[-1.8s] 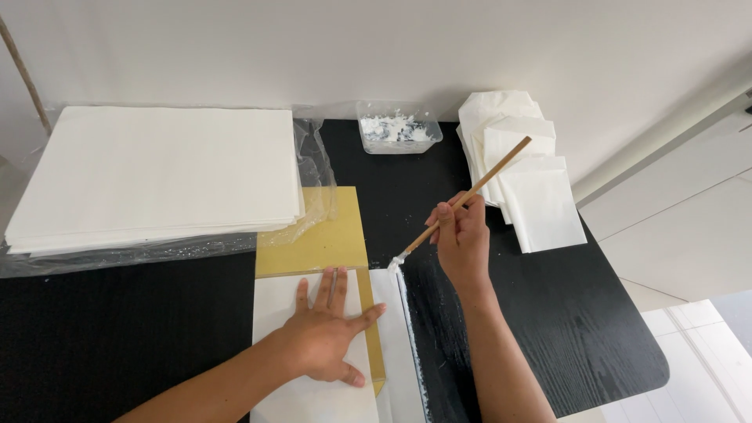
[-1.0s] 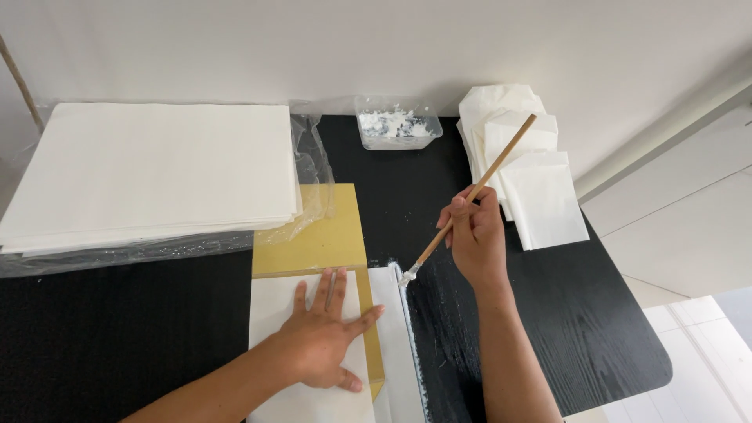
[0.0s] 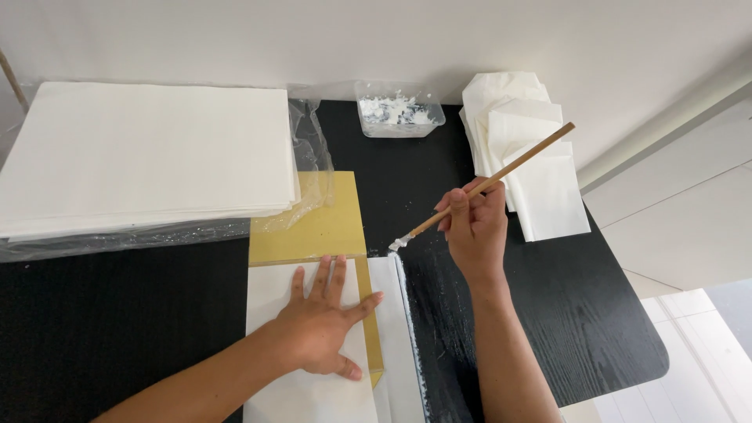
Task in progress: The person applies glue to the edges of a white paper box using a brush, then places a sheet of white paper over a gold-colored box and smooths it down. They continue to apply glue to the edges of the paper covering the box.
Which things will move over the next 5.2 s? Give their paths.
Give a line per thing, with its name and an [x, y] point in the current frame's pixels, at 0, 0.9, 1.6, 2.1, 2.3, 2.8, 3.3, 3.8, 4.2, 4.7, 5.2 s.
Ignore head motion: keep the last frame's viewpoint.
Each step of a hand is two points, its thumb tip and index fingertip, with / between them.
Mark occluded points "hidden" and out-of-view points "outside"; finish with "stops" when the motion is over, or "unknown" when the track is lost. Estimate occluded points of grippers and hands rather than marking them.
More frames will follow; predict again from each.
long wooden glue brush: [482, 187] [465, 191] [441, 208] [473, 195] [485, 194] [549, 196] [495, 44] [480, 108] [484, 129] [468, 109] [474, 97]
left hand: [363, 379]/[382, 297] [363, 379]/[383, 296] [368, 377]/[385, 296] [369, 376]/[384, 296] [375, 361]/[382, 295] [371, 368]/[383, 295] [373, 351]/[372, 294] [386, 303]/[349, 270] stops
right hand: [456, 189]/[461, 196] [440, 200]/[443, 209] [425, 212]/[431, 221] [457, 193]/[453, 201] [466, 196]/[461, 201] [509, 187]/[517, 181] [472, 60]/[473, 47] [463, 105]/[465, 106] [476, 124]/[478, 121] [460, 112]/[454, 106] [461, 97]/[461, 93]

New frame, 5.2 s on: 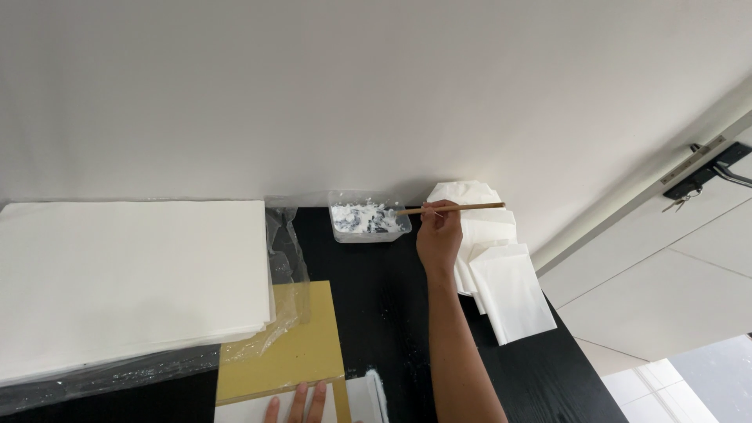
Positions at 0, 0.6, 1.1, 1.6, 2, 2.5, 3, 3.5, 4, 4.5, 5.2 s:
long wooden glue brush: [442, 209] [428, 209] [446, 210] [430, 306] [414, 332] [433, 316] [429, 316] [444, 310] [454, 303] [439, 319] [406, 351]
left hand: [362, 421]/[324, 382] outside/[320, 385] outside/[356, 402] outside stops
right hand: [430, 209]/[430, 206] [415, 211]/[416, 210] [446, 202]/[446, 204] [427, 302]/[427, 309] [407, 335]/[408, 342] [420, 325]/[421, 331] [415, 323]/[418, 328] [431, 317]/[430, 322] [435, 315]/[435, 318] [404, 350]/[414, 347] [389, 377]/[400, 379]

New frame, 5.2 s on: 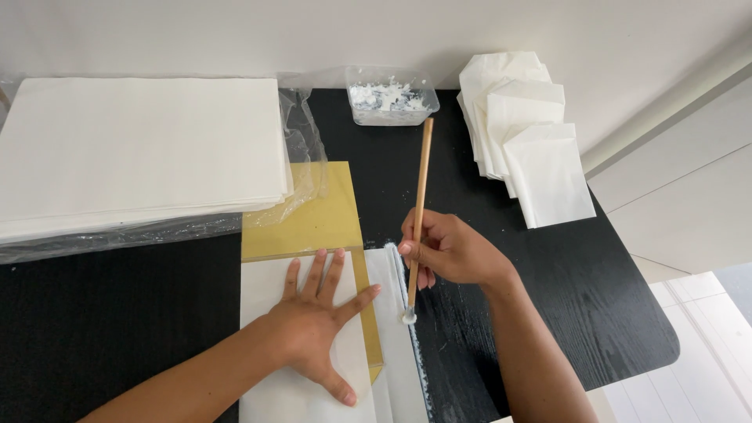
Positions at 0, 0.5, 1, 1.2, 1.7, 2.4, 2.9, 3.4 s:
long wooden glue brush: [418, 221] [409, 230] [480, 184] [482, 182] [427, 92] [433, 103] [496, 195] [510, 289]
left hand: [354, 408]/[379, 287] [354, 406]/[378, 288] [354, 397]/[379, 288] [357, 389]/[379, 285] [378, 326]/[380, 283] [381, 299]/[343, 265] [342, 413]/[378, 291] [350, 420]/[375, 292]
right hand: [400, 244]/[412, 248] [393, 255]/[405, 255] [451, 196]/[449, 201] [457, 183]/[443, 187] [407, 84]/[406, 85] [420, 93]/[422, 96] [511, 180]/[495, 186] [496, 296]/[478, 294]

